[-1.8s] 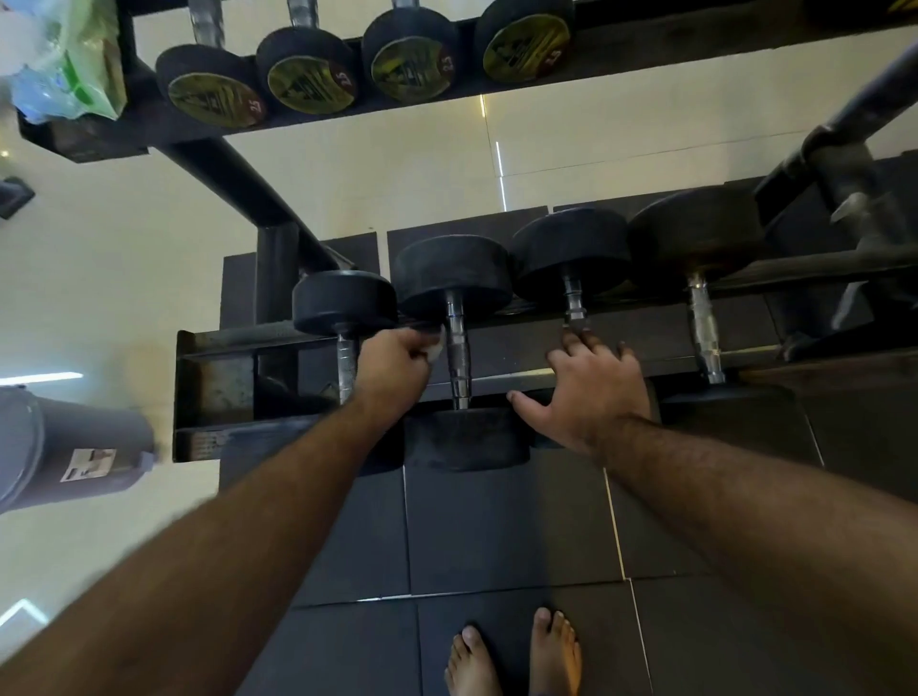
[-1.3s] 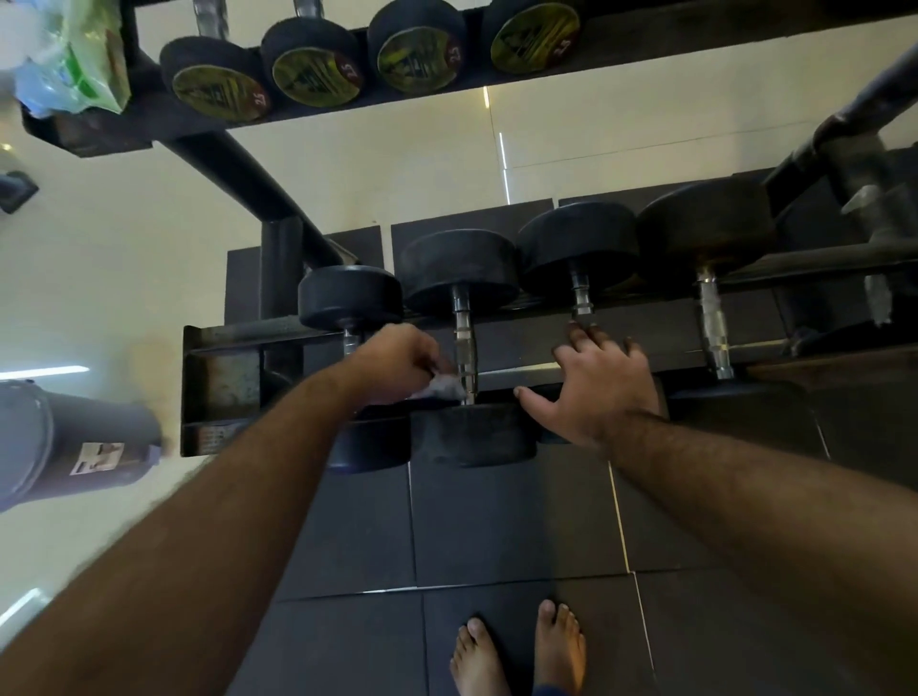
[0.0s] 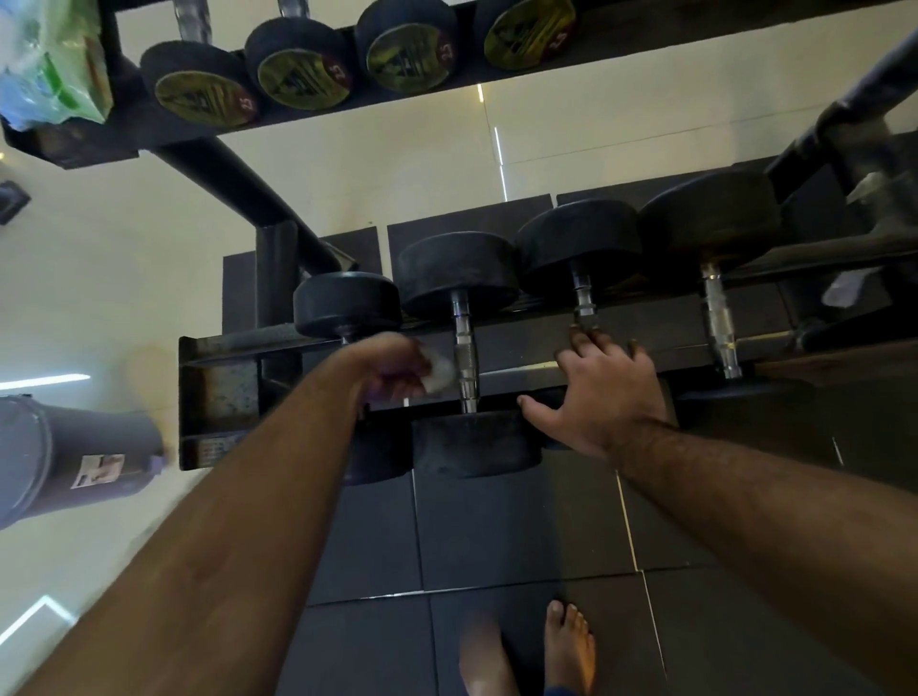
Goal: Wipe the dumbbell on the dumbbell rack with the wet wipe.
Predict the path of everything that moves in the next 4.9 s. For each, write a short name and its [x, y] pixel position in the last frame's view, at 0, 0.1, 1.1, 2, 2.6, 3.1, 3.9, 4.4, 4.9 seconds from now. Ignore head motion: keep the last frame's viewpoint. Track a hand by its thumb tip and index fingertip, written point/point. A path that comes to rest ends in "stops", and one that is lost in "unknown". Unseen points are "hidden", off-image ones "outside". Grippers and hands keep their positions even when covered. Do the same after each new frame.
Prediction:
white wet wipe: [438, 372] [439, 340] [471, 329] [527, 317] [612, 303] [637, 296] [615, 298] [595, 298] [574, 299]
left hand: [425, 373]/[442, 367] [442, 339]/[450, 324] [454, 347]/[467, 338] [533, 312]/[520, 344] [596, 325]/[599, 310] [616, 308]/[621, 305] [592, 313]/[598, 304] [605, 354]/[604, 357] [590, 303]/[595, 307]
right hand: [516, 393]/[562, 356] [516, 394]/[562, 354] [513, 392]/[564, 349] [559, 375]/[576, 339] [683, 381]/[703, 310] stops

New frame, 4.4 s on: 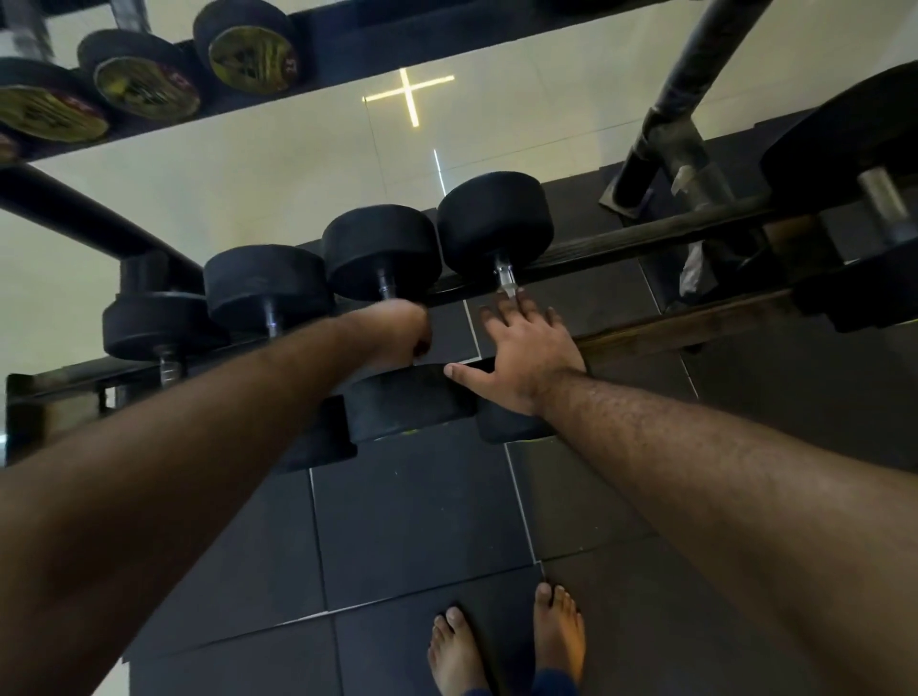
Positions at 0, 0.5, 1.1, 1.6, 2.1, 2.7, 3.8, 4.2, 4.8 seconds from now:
white wet wipe: [389, 298] [370, 300] [374, 341] [387, 323] [490, 260] [542, 283] [543, 347] [524, 313] [508, 320]
left hand: [402, 349]/[408, 352] [386, 303]/[393, 306] [371, 338]/[381, 330] [360, 335]/[391, 330] [472, 279]/[486, 258] [529, 298]/[533, 294] [537, 337]/[538, 343] [503, 318]/[521, 304] [504, 352]/[510, 346]
right hand: [444, 363]/[486, 302] [445, 361]/[486, 301] [446, 361]/[486, 300] [444, 357]/[488, 296] [576, 294]/[603, 242] [621, 318]/[638, 230] [618, 326]/[633, 237] stops

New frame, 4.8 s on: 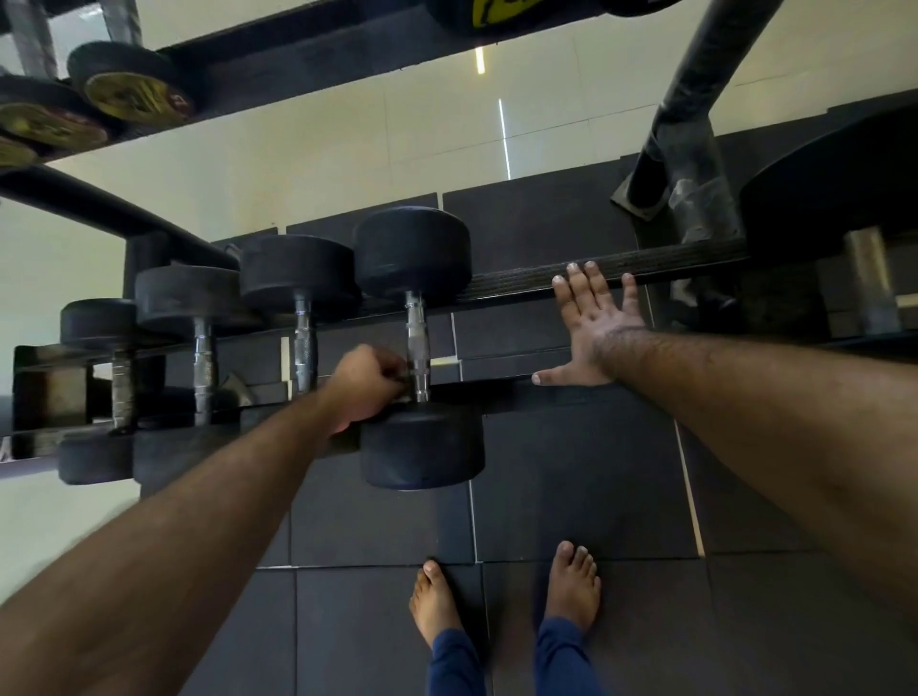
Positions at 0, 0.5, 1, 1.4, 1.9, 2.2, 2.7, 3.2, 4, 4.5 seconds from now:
white wet wipe: [410, 359] [395, 364] [408, 373] [420, 381] [434, 390] [469, 365] [536, 315] [619, 254] [892, 218] outside
left hand: [402, 390]/[406, 387] [388, 364]/[398, 355] unknown
right hand: [527, 377]/[567, 276] [528, 377]/[568, 276] [527, 378]/[567, 276] [529, 376]/[568, 275] [527, 375]/[570, 276] [527, 374]/[569, 275] [535, 371]/[565, 275] [701, 273]/[723, 202] outside outside

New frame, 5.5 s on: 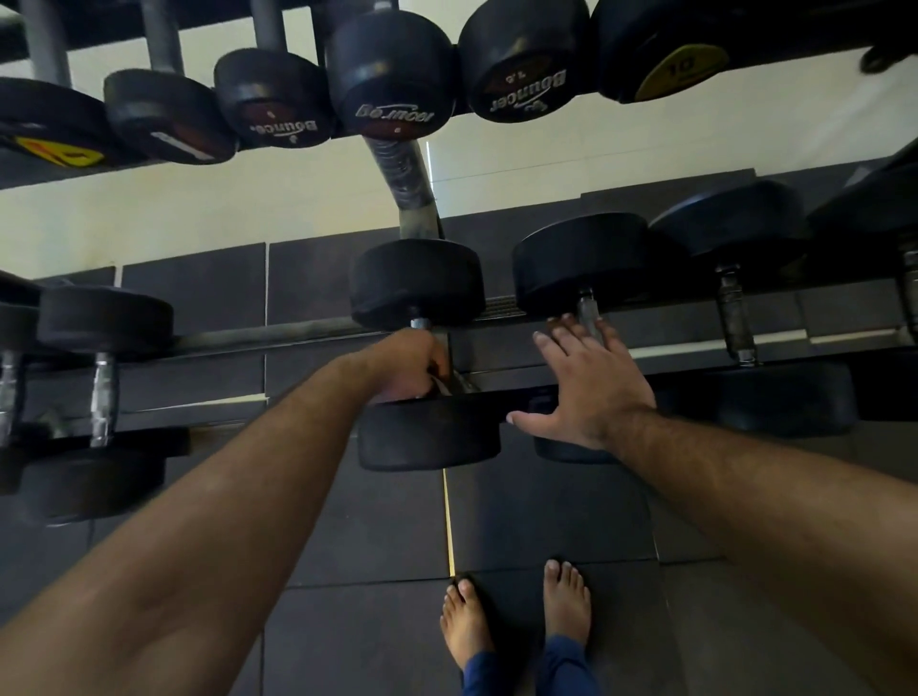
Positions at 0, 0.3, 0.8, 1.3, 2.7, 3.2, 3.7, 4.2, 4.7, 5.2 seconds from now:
white wet wipe: [440, 382] [437, 363] [403, 376] [401, 381] [433, 326] [447, 359] [511, 316] [622, 319] [629, 355] hidden
left hand: [420, 382]/[442, 382] [422, 369]/[435, 366] [422, 355]/[420, 354] [401, 375]/[403, 377] [417, 339]/[420, 333] [429, 358]/[436, 353] [503, 316]/[507, 318] [623, 329]/[623, 319] [610, 362]/[620, 354] [594, 364]/[611, 360]
right hand: [504, 413]/[539, 326] [503, 412]/[540, 328] [503, 410]/[540, 329] [505, 411]/[542, 332] [503, 410]/[542, 334] [504, 408]/[545, 334] [553, 367]/[580, 311] [687, 383]/[691, 323] [697, 390]/[707, 312] [693, 397]/[701, 314]

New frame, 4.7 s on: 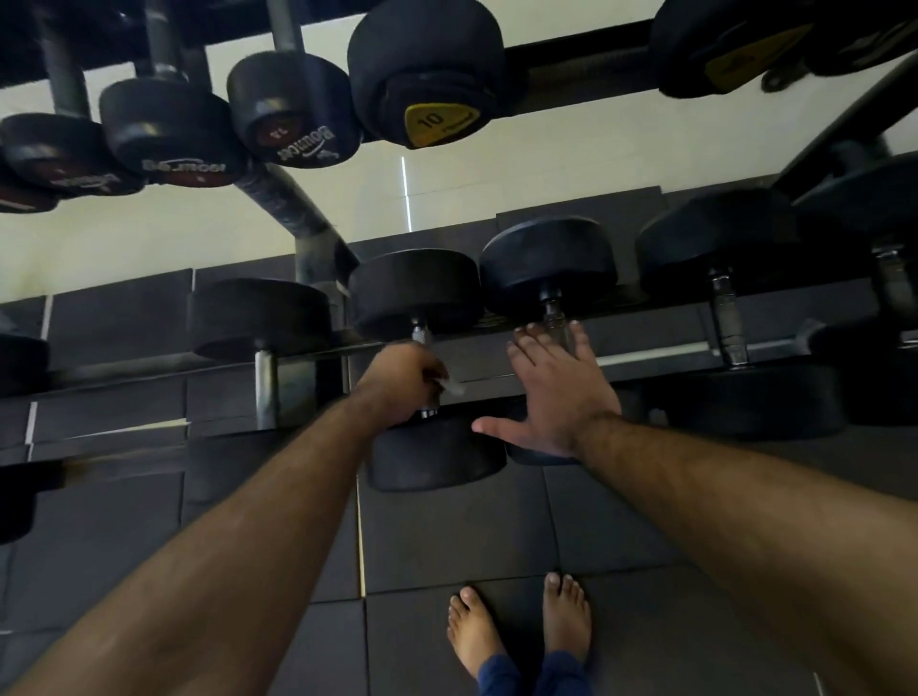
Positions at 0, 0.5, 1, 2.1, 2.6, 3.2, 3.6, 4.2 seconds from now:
white wet wipe: [449, 383] hidden hidden [399, 369] [400, 343] [404, 401] [399, 389] [421, 332]
left hand: [428, 391]/[442, 382] [417, 392]/[436, 388] [425, 402]/[441, 405] [395, 365]/[397, 362] [406, 361]/[416, 349] [403, 401]/[413, 399] [402, 387]/[399, 385] [398, 343]/[399, 342]

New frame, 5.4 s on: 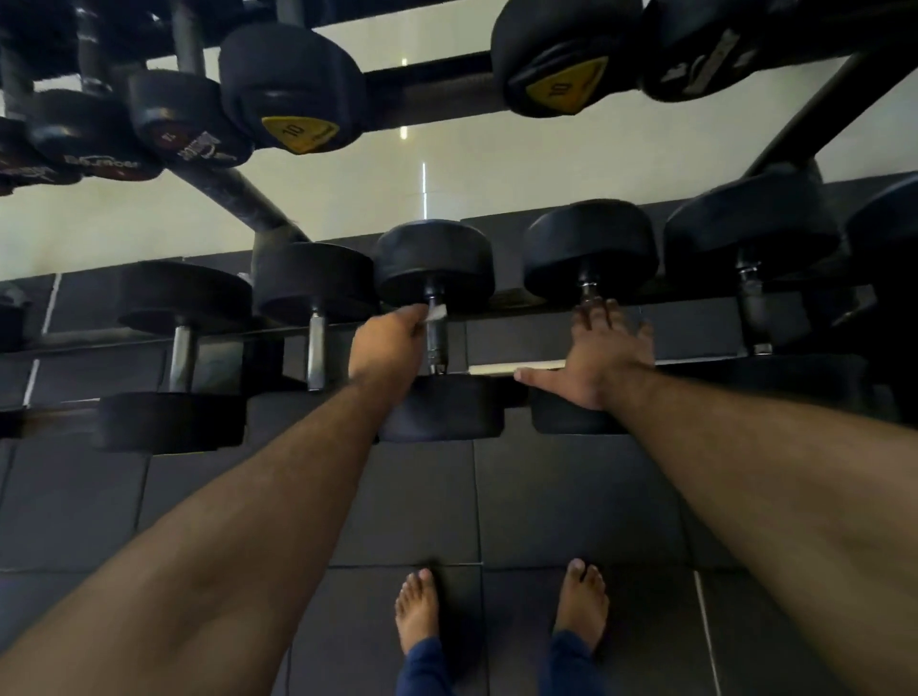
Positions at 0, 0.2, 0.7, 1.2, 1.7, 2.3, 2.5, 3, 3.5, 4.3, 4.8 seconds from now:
white wet wipe: [435, 311] [450, 309] [455, 295] [458, 307] [438, 304] [439, 302] [433, 314] hidden hidden hidden hidden
left hand: [418, 325]/[426, 311] [429, 323]/[439, 312] [426, 310]/[439, 301] [435, 321]/[447, 319] [415, 310]/[429, 300] [424, 317]/[437, 303] [421, 335]/[432, 319] [429, 360]/[437, 372] [423, 313]/[433, 304] [429, 309]/[436, 300] [434, 331]/[447, 325]
right hand: [512, 372]/[580, 303] [509, 370]/[572, 298] [499, 367]/[564, 302] [499, 363]/[564, 303] [503, 368]/[564, 304] [504, 367]/[564, 305] [506, 367]/[563, 306] [505, 366]/[562, 311] stops

